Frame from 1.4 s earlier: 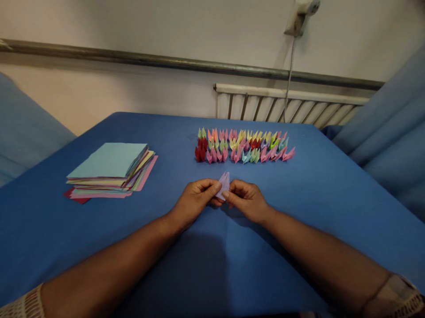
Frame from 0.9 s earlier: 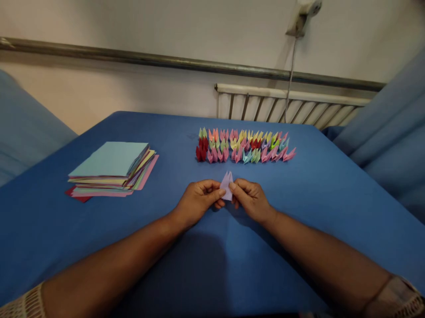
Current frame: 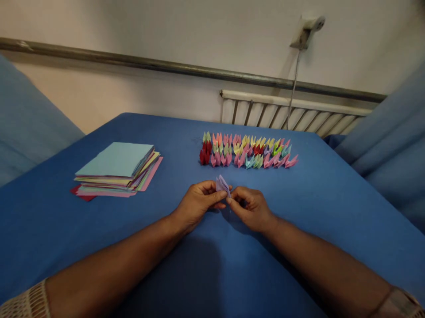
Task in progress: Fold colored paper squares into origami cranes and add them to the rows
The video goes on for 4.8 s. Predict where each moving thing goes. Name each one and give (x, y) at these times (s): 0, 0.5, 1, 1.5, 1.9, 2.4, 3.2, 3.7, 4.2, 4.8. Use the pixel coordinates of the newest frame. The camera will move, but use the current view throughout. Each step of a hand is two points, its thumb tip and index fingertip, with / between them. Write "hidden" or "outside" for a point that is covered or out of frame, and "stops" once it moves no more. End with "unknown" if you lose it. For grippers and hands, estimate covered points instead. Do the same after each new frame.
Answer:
lavender origami paper crane: (223, 186) (224, 190) (227, 192) (228, 194) (225, 191) (220, 187) (224, 184) (226, 183) (226, 183) (232, 184)
left hand: (230, 193)/(227, 193) (228, 196)/(227, 196) (231, 199)/(230, 204) (230, 197)/(229, 201) (228, 193)/(228, 197) (225, 186)/(222, 189) (228, 191)/(225, 195) (227, 191)/(224, 190) (227, 189)/(223, 189) (229, 192)/(228, 187)
right hand: (228, 201)/(233, 209) (234, 194)/(233, 195) (232, 195)/(231, 197) (233, 189)/(236, 194) (230, 196)/(231, 198) (227, 196)/(229, 195) (229, 194)/(231, 203) (232, 191)/(233, 198) (228, 195)/(236, 194) (233, 190)/(232, 193)

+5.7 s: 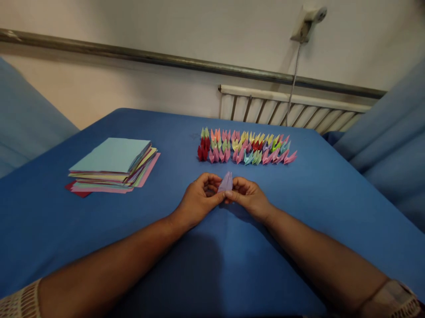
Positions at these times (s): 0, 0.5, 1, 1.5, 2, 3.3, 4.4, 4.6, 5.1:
left hand: (229, 194)/(222, 183) (225, 189)/(221, 188) (227, 193)/(228, 192) (227, 189)/(226, 183) (229, 192)/(230, 190) (229, 190)/(227, 191) (221, 192)/(224, 193) (222, 192)/(226, 192) (231, 192)/(227, 191)
right hand: (227, 193)/(228, 192) (224, 194)/(226, 193) (226, 194)/(227, 200) (231, 187)/(231, 182) (233, 186)/(232, 190) (231, 186)/(233, 185) (230, 189)/(228, 187) stops

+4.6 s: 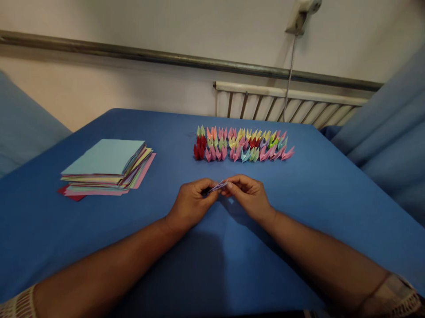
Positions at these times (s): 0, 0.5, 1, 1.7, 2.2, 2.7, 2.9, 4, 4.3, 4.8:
left hand: (218, 191)/(223, 191) (227, 191)/(224, 189) (223, 184)/(225, 188) (226, 190)/(226, 191) (226, 189)/(225, 191) (225, 188)/(224, 191) (225, 189)/(224, 191) (225, 189)/(222, 192) (225, 188)/(222, 192) (227, 190)/(226, 193)

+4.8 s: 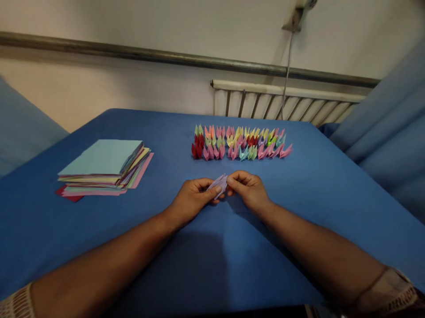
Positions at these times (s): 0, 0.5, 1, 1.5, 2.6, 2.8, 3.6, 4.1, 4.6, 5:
lavender origami paper crane: (218, 186) (220, 191) (220, 193) (221, 197) (219, 185) (211, 180) (221, 185) (213, 181) (216, 184) (216, 185)
left hand: (225, 189)/(225, 192) (227, 194)/(227, 196) (226, 196)/(224, 204) (229, 203)/(225, 210) (226, 191)/(224, 192) (220, 182)/(217, 182) (226, 187)/(221, 189) (220, 185)/(217, 185) (223, 188)/(223, 193) (223, 184)/(223, 184)
right hand: (226, 179)/(227, 186) (226, 183)/(225, 186) (225, 187)/(225, 190) (226, 192)/(227, 194) (222, 185)/(224, 181) (229, 181)/(229, 176) unknown

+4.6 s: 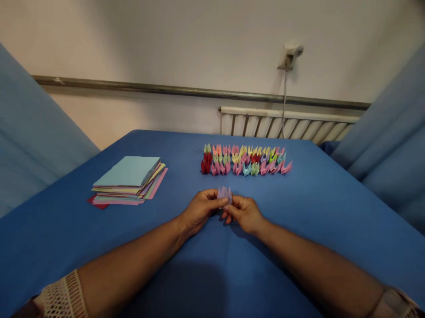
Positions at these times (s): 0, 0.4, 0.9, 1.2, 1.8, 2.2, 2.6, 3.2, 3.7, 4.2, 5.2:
left hand: (230, 199)/(230, 204) (230, 196)/(230, 196) (228, 193)/(224, 191) (232, 198)/(225, 197) (233, 200)/(229, 201) (232, 198)/(229, 203) (232, 199)/(230, 204) (233, 203)/(230, 207) (233, 202)/(230, 204) (234, 201)/(231, 201) (233, 199)/(233, 198)
right hand: (222, 205)/(223, 211) (222, 205)/(225, 213) (229, 199)/(230, 203) (229, 200)/(230, 199) (231, 200)/(230, 202) (230, 199)/(230, 198) (229, 200)/(230, 198) (234, 204)/(229, 199) (234, 203)/(229, 200) stops

